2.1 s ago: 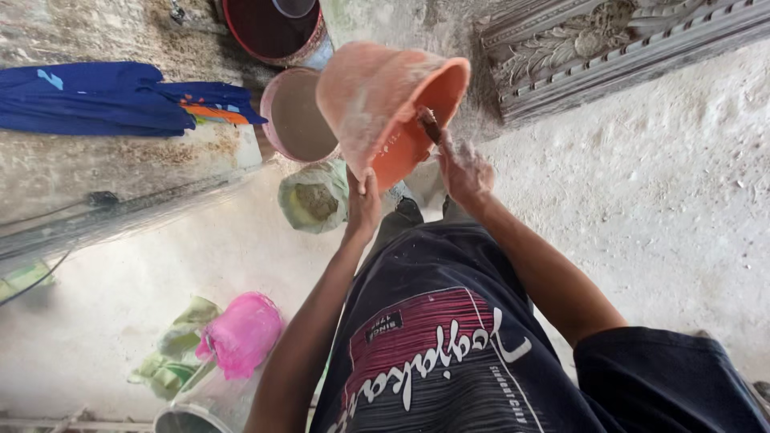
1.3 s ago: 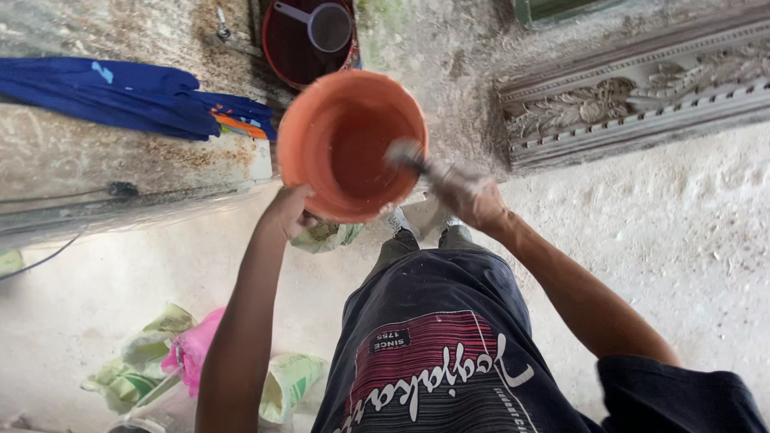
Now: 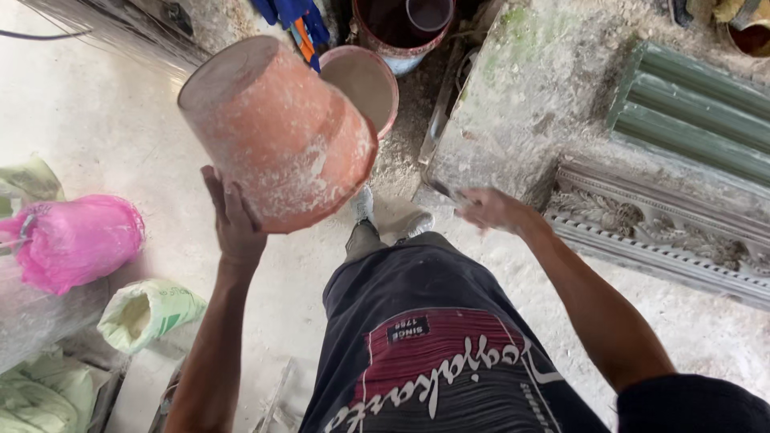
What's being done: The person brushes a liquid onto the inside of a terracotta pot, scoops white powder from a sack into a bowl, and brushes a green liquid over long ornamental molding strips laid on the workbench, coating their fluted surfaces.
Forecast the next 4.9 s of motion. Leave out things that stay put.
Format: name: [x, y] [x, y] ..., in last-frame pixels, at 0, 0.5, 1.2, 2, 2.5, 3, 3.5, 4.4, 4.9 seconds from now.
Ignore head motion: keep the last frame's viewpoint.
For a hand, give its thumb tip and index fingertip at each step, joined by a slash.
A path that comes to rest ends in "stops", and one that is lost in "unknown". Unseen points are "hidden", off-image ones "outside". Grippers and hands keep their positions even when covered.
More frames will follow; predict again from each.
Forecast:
orange plastic bucket: [279, 135] [323, 107] [395, 134] [438, 140] [445, 117] [461, 109] [490, 156] [456, 197] [463, 192]
small dark scraper: [443, 190] [570, 134] [548, 107] outside outside outside outside hidden hidden
wide yellow paintbrush with red tip: [742, 10] [742, 10] [758, 13] outside outside outside [571, 194] [484, 226] [497, 214]
left hand: [254, 198]/[229, 182] [260, 167]/[253, 155] [362, 186]/[357, 173] [419, 182]/[401, 164] [428, 162]/[410, 148] [437, 147]/[424, 140] [434, 150]/[436, 129] [431, 157]/[447, 134] [437, 159]/[426, 150]
right hand: [458, 213]/[456, 198] [522, 167]/[518, 176] [513, 147]/[527, 131] [670, 46]/[656, 67] [727, 28]/[728, 37] outside [489, 212]/[491, 201] [425, 192]/[428, 173] [435, 166]/[436, 152]

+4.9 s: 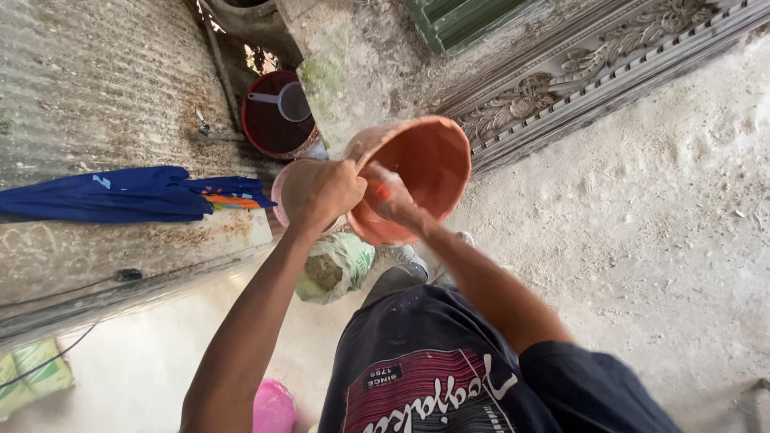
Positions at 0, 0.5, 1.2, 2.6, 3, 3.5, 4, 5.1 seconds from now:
orange plastic bucket: [407, 178] [398, 200] [384, 206] [396, 199] [400, 205] [400, 204] [392, 200] [385, 208]
wide yellow paintbrush with red tip: [379, 186] [422, 204] [415, 218] [419, 215] [432, 204] [449, 231] [432, 208] [440, 207]
left hand: [360, 177]/[353, 178] [380, 250]/[351, 222] [365, 254]/[328, 223] [388, 260]/[343, 225] [386, 259]/[348, 227] [378, 252]/[344, 216] [376, 257]/[340, 224] [368, 261]/[333, 227]
right hand: [370, 181]/[361, 171] [398, 198]/[396, 181] [411, 219]/[409, 212] [421, 217]/[415, 210] [410, 225]/[402, 216] [442, 223]/[440, 221] [426, 216]/[422, 209] [434, 208]/[431, 206]

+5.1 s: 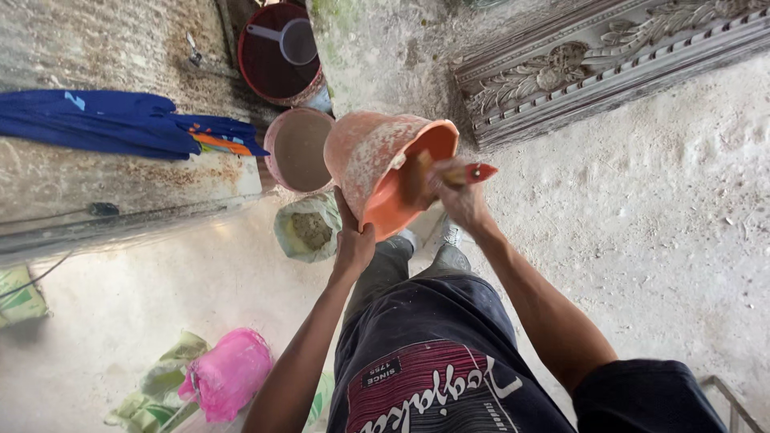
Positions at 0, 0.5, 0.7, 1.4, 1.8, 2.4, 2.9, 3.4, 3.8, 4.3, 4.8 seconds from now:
orange plastic bucket: [389, 172] [398, 180] [403, 179] [397, 184] [401, 169] [405, 163] [403, 163] [391, 159] [380, 179] [387, 138] [392, 80]
wide yellow paintbrush with red tip: [445, 177] [402, 194] [433, 184] [449, 193] [446, 191] [422, 179] [438, 185] [408, 150] [438, 163] [498, 179] [579, 61]
left hand: [365, 225]/[331, 186] [371, 217]/[344, 172] [377, 218]/[358, 173] [362, 222]/[345, 179] [365, 197]/[350, 172] [375, 203]/[345, 175] [366, 198]/[343, 178] [367, 183]/[333, 157] [368, 225]/[334, 215] [350, 175]/[329, 163] [361, 130]/[373, 135]
right hand: [439, 178]/[435, 175] [406, 197]/[403, 182] [405, 178]/[409, 165] [416, 204]/[419, 197] [427, 198]/[432, 191] [392, 183]/[391, 161] [429, 183]/[434, 177] [393, 163]/[390, 154] [417, 179]/[417, 171] [484, 183]/[484, 176] [586, 64]/[586, 50]

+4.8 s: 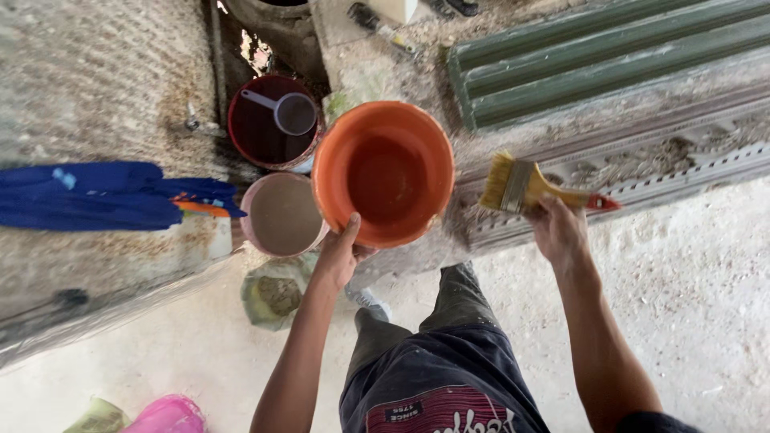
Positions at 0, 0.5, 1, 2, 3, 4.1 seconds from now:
orange plastic bucket: [384, 174] [349, 210] [359, 192] [278, 287] [298, 237] [275, 217]
wide yellow paintbrush with red tip: [541, 190] outside outside hidden hidden hidden
lilac plastic water dipper: [294, 113] [294, 113] [294, 113] [294, 113] [284, 135] [269, 160]
left hand: [353, 216]/[360, 218] [369, 255]/[345, 254] [379, 231]/[368, 225] [261, 324]/[265, 321] [283, 267]/[292, 266] [273, 248]/[266, 252]
right hand: [545, 190]/[544, 177] outside outside/[512, 2] [291, 161]/[298, 158] [305, 145]/[317, 151] [300, 183]/[306, 160]

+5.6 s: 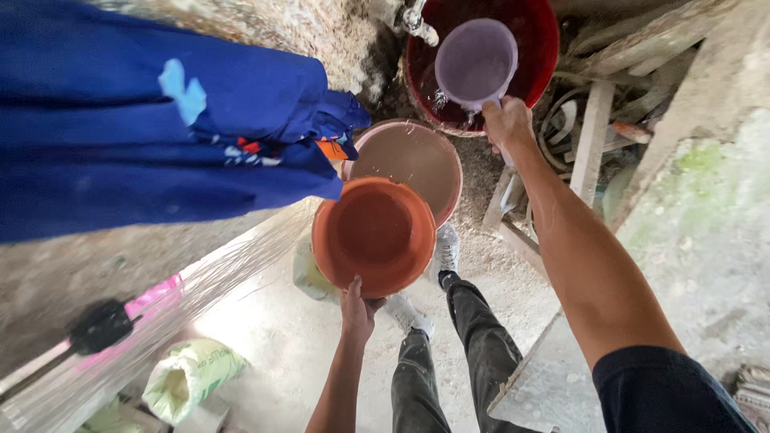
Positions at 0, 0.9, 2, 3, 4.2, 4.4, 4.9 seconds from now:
orange plastic bucket: [373, 237] [377, 219] [368, 237] [241, 346] [152, 323] stops
lilac plastic water dipper: [476, 64] [447, 161] [478, 57] hidden hidden hidden hidden
open light green sack of powder: [190, 379] [190, 379] [190, 379] [190, 379] [184, 370] [179, 385] [195, 361]
left hand: [357, 271]/[361, 265] [368, 249]/[352, 239] [351, 263]/[353, 257] [236, 365]/[237, 364] [144, 373]/[149, 366] [153, 385]/[148, 380] [207, 373]/[202, 373]
right hand: [484, 102]/[484, 114] [467, 215]/[488, 206] [382, 169]/[409, 158] [271, 289]/[286, 279] [142, 355]/[169, 342] [137, 366]/[164, 362] [142, 352]/[163, 327]

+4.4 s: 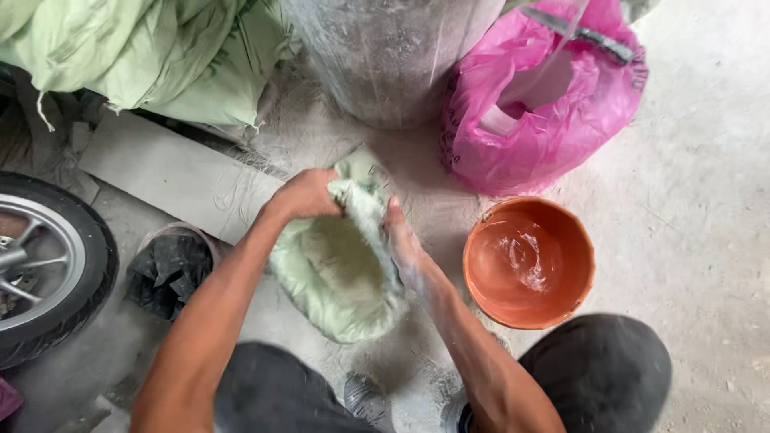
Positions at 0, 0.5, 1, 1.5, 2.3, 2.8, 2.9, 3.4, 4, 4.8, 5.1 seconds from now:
open light green sack of powder: [340, 250] [380, 272] [376, 302] [375, 254] [381, 226] [387, 238] [387, 241] [386, 238] stops
left hand: [350, 211]/[348, 185] [399, 350]/[396, 335] [392, 342]/[383, 322] [377, 210]/[369, 191] [385, 284]/[367, 286] [407, 281]/[401, 282] [407, 281]/[400, 282] [397, 281]/[387, 283] [384, 285]/[379, 278] [401, 285]/[443, 250] [406, 284]/[448, 255]
right hand: [398, 189]/[370, 202] [381, 151]/[409, 173] [347, 221]/[356, 210] [367, 116]/[373, 109] [362, 238]/[372, 230] [390, 240]/[381, 256] [405, 232]/[389, 248] [546, 209]/[518, 210] [455, 232]/[452, 209] [420, 225]/[399, 241] [486, 201]/[453, 213]

